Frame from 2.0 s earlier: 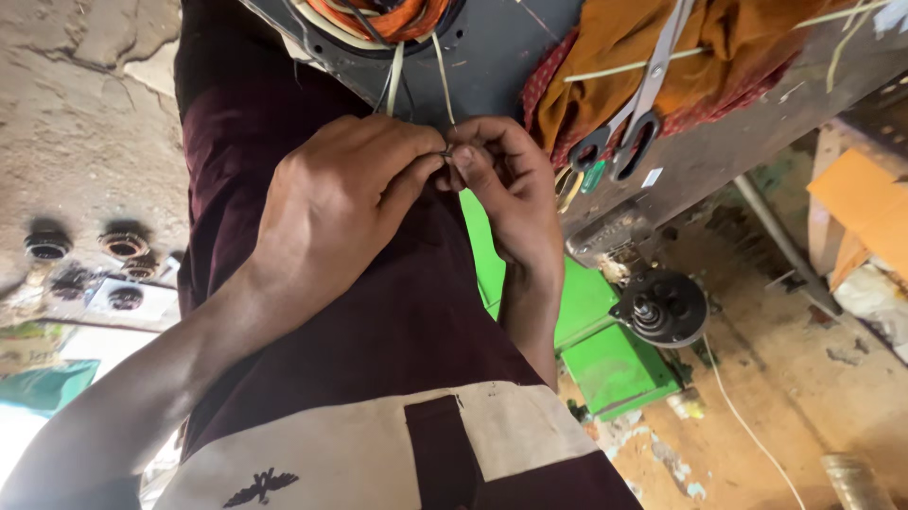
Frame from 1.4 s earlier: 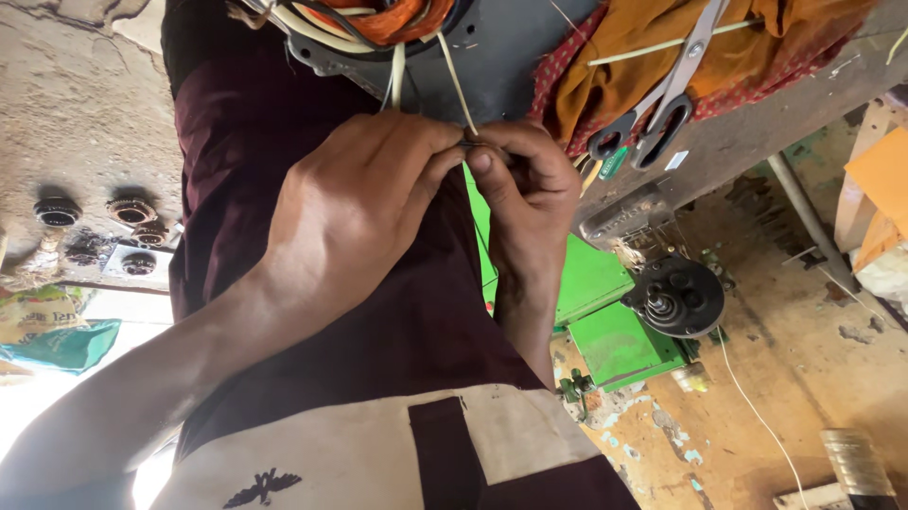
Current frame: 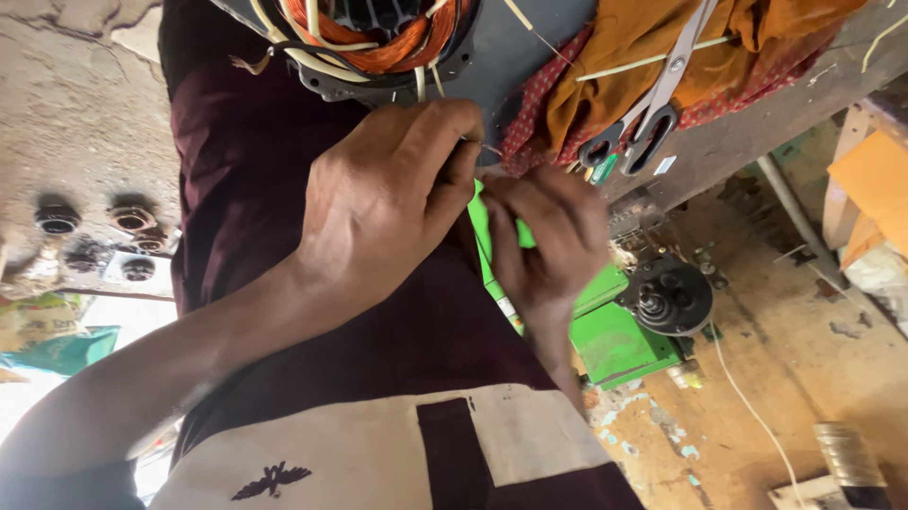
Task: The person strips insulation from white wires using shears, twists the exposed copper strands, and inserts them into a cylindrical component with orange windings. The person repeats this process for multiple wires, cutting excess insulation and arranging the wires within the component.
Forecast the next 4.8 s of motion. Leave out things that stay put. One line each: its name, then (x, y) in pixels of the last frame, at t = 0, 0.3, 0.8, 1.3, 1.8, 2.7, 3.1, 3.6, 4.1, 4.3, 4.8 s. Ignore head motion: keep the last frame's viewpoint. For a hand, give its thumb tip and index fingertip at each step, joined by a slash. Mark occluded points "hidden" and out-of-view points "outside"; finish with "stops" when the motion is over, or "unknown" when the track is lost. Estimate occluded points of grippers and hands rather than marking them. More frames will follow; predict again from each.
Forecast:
joined white-sleeved wires: (454, 130) (452, 135) (439, 141) (433, 141) (437, 135) (441, 138) (438, 132) (437, 133) (439, 138) (448, 146) (448, 139)
left hand: (471, 148)/(465, 126) (466, 155)/(459, 133) (448, 156)/(446, 137) (439, 157)/(438, 125) (448, 158)/(451, 127) (456, 158)/(455, 134) (449, 158)/(461, 124) (443, 153)/(449, 126) (449, 155)/(457, 121) (456, 161)/(462, 122) (437, 157)/(450, 130)
right hand: (498, 182)/(511, 180) (469, 160)/(475, 152) (485, 143)/(488, 137) (465, 169)/(467, 157) (463, 148)/(468, 134) (463, 185)/(466, 171) (459, 154)/(468, 144) (475, 141)/(474, 135) (451, 178)/(452, 164) (461, 209)/(466, 202) (472, 166)/(472, 160)

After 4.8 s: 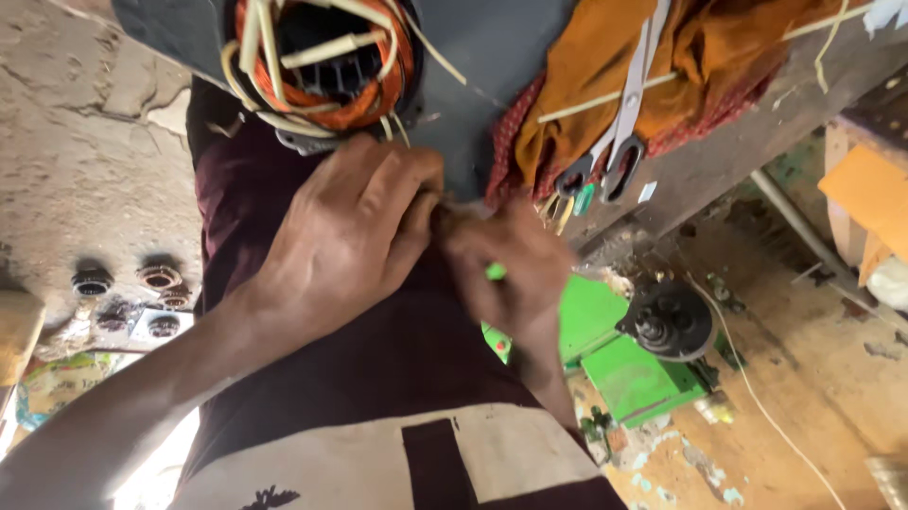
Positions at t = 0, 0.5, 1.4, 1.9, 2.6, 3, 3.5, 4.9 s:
joined white-sleeved wires: (426, 184) (415, 179) (426, 167) (423, 172) (428, 164) (432, 174) stops
left hand: (418, 201)/(424, 176) (413, 205)/(422, 178) (429, 185)/(426, 168) (424, 193)/(428, 165) (430, 188)/(427, 168) (433, 186)/(427, 164) (426, 186)/(435, 168) (433, 195)/(438, 170)
right hand: (453, 206)/(449, 201) (440, 206)/(443, 200) (444, 188)/(450, 181) (458, 192)/(458, 182) (452, 192)/(458, 179) (455, 228)/(460, 222) (458, 183)/(452, 178) (465, 179)/(486, 161)

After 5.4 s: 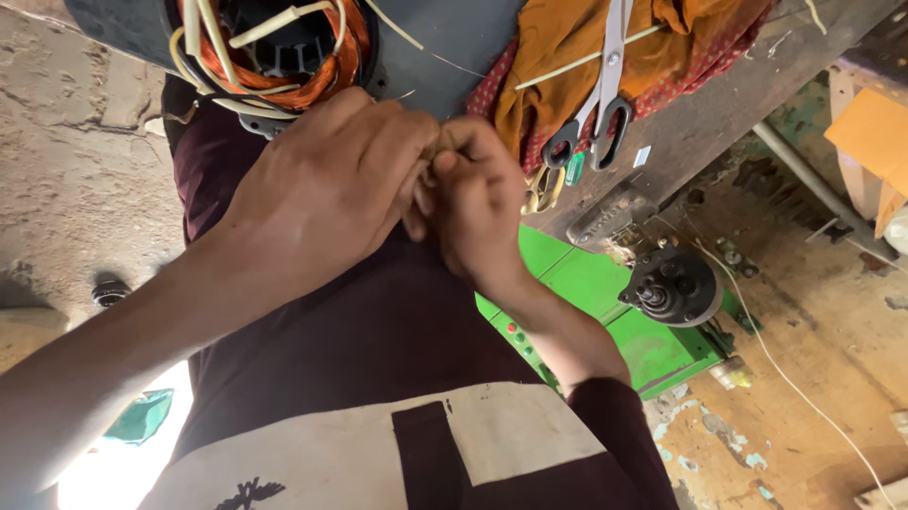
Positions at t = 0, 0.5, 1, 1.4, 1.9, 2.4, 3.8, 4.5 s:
grey-handled scissors: (611, 68) (608, 68) (642, 114) (466, 234) (436, 189) (630, 114) (617, 79) (617, 79)
joined white-sleeved wires: (417, 142) (397, 146) (394, 141) (385, 140) (385, 152) (393, 147) (426, 130) (420, 141)
left hand: (416, 178)/(424, 135) (410, 174)/(402, 131) (411, 161)/(396, 136) (413, 158)/(401, 132) (400, 168)/(406, 134) (424, 172)/(403, 134) (406, 213)/(428, 181) (415, 158)/(412, 121)
right hand: (422, 155)/(433, 137) (562, 137)/(611, 104) (592, 165)/(623, 165) (427, 305)/(456, 234) (379, 263)/(436, 208) (534, 167)/(607, 141) (460, 126)/(455, 123) (420, 182)/(452, 136)

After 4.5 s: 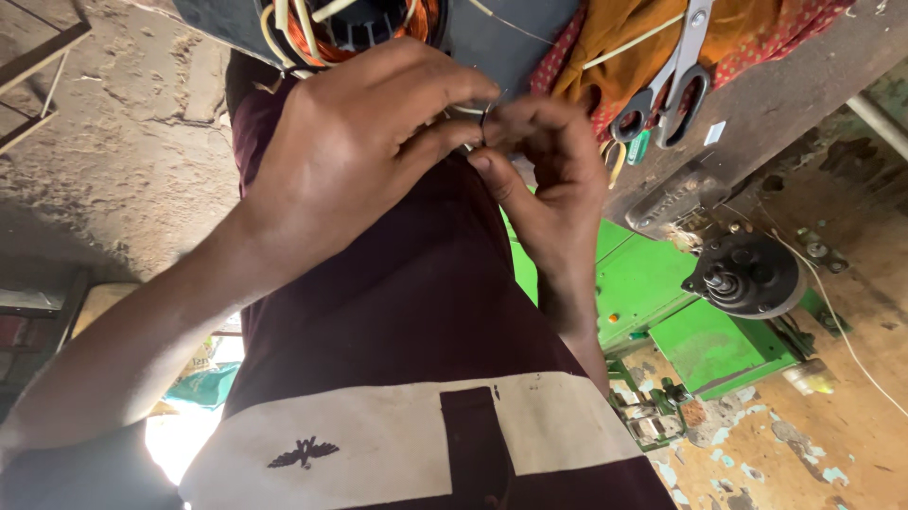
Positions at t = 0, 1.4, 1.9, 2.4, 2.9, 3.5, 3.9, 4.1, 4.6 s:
joined white-sleeved wires: (478, 116) (445, 88) (450, 75) (514, 87) (503, 100) (493, 117) (485, 110) (479, 109) (473, 110)
left hand: (474, 132)/(473, 92) (393, 62)/(397, 64) (404, 60)/(419, 37) (406, 100)/(419, 63) (385, 103)/(399, 80) (396, 122)/(409, 88) (480, 104)/(479, 82) (487, 95)/(477, 74) (462, 98)/(459, 89)
right hand: (476, 160)/(511, 112) (449, 108)/(443, 86) (465, 100)/(443, 86) (535, 92)/(510, 87) (475, 118)/(454, 97) (513, 128)/(465, 105) (487, 134)/(452, 121) (484, 132)/(451, 117) (479, 129)/(444, 119)

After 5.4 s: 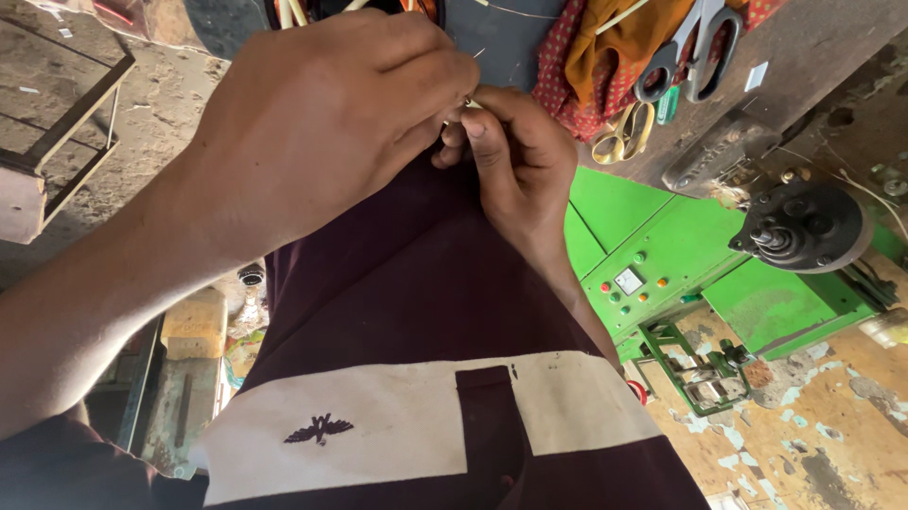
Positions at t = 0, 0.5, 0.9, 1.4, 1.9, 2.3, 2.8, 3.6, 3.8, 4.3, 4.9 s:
joined white-sleeved wires: (470, 103) (473, 106) (470, 104) (468, 102) (468, 86) (432, 70) (425, 68) (432, 69) (440, 55) (440, 64) (468, 81)
left hand: (453, 130)/(459, 80) (451, 125)/(454, 83) (445, 111)/(438, 83) (446, 101)/(454, 86) (452, 89)/(459, 47) (373, 54)/(407, 41) (391, 54)/(397, 39) (393, 64)/(400, 55) (399, 62)/(424, 31) (406, 64)/(420, 42) (420, 84)/outside
right hand: (471, 118)/(454, 109) (460, 114)/(460, 99) (454, 109)/(464, 91) (463, 116)/(444, 125) (464, 107)/(439, 97) (442, 98)/(449, 72) (428, 97)/(416, 75) (422, 78)/(415, 76) (434, 65)/(427, 66) (424, 70)/(424, 67) (447, 118)/(448, 80)

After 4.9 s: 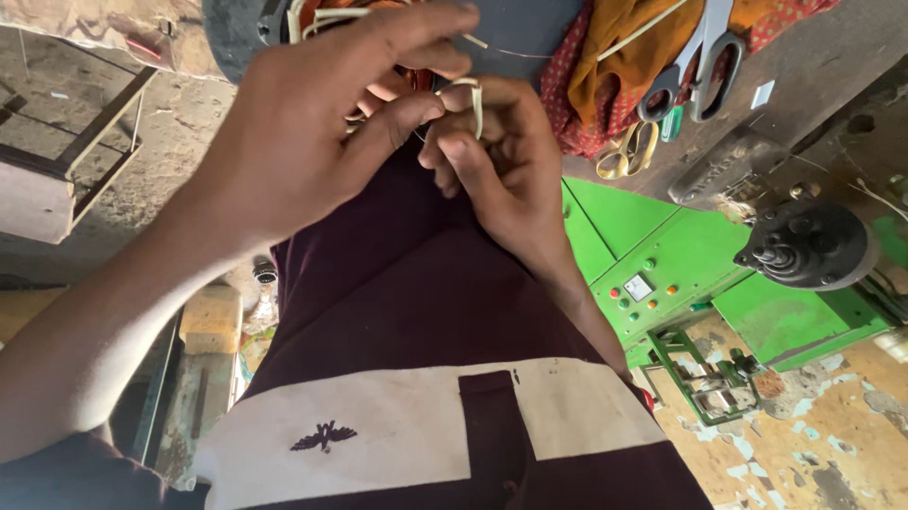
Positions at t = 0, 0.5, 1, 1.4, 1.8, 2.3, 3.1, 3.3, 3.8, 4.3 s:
joined white-sleeved wires: (475, 99) (455, 111) (445, 120) (437, 118) (438, 121) (442, 108) stops
left hand: (431, 106)/(454, 21) (443, 128)/(438, 94) (419, 120)/(405, 102) (418, 120)/(402, 104) (426, 123)/(412, 105) (421, 111)/(407, 90) (417, 115)/(409, 98) (427, 139)/(427, 85) (420, 117)/(422, 100) (426, 106)/(420, 99)
right hand: (456, 133)/(457, 97) (461, 129)/(454, 113) (447, 134)/(447, 105) (456, 135)/(459, 120) (459, 134)/(457, 117) (464, 134)/(469, 108) (456, 129)/(453, 111) (463, 130)/(468, 110) (463, 139)/(472, 111) (460, 132)/(458, 109)

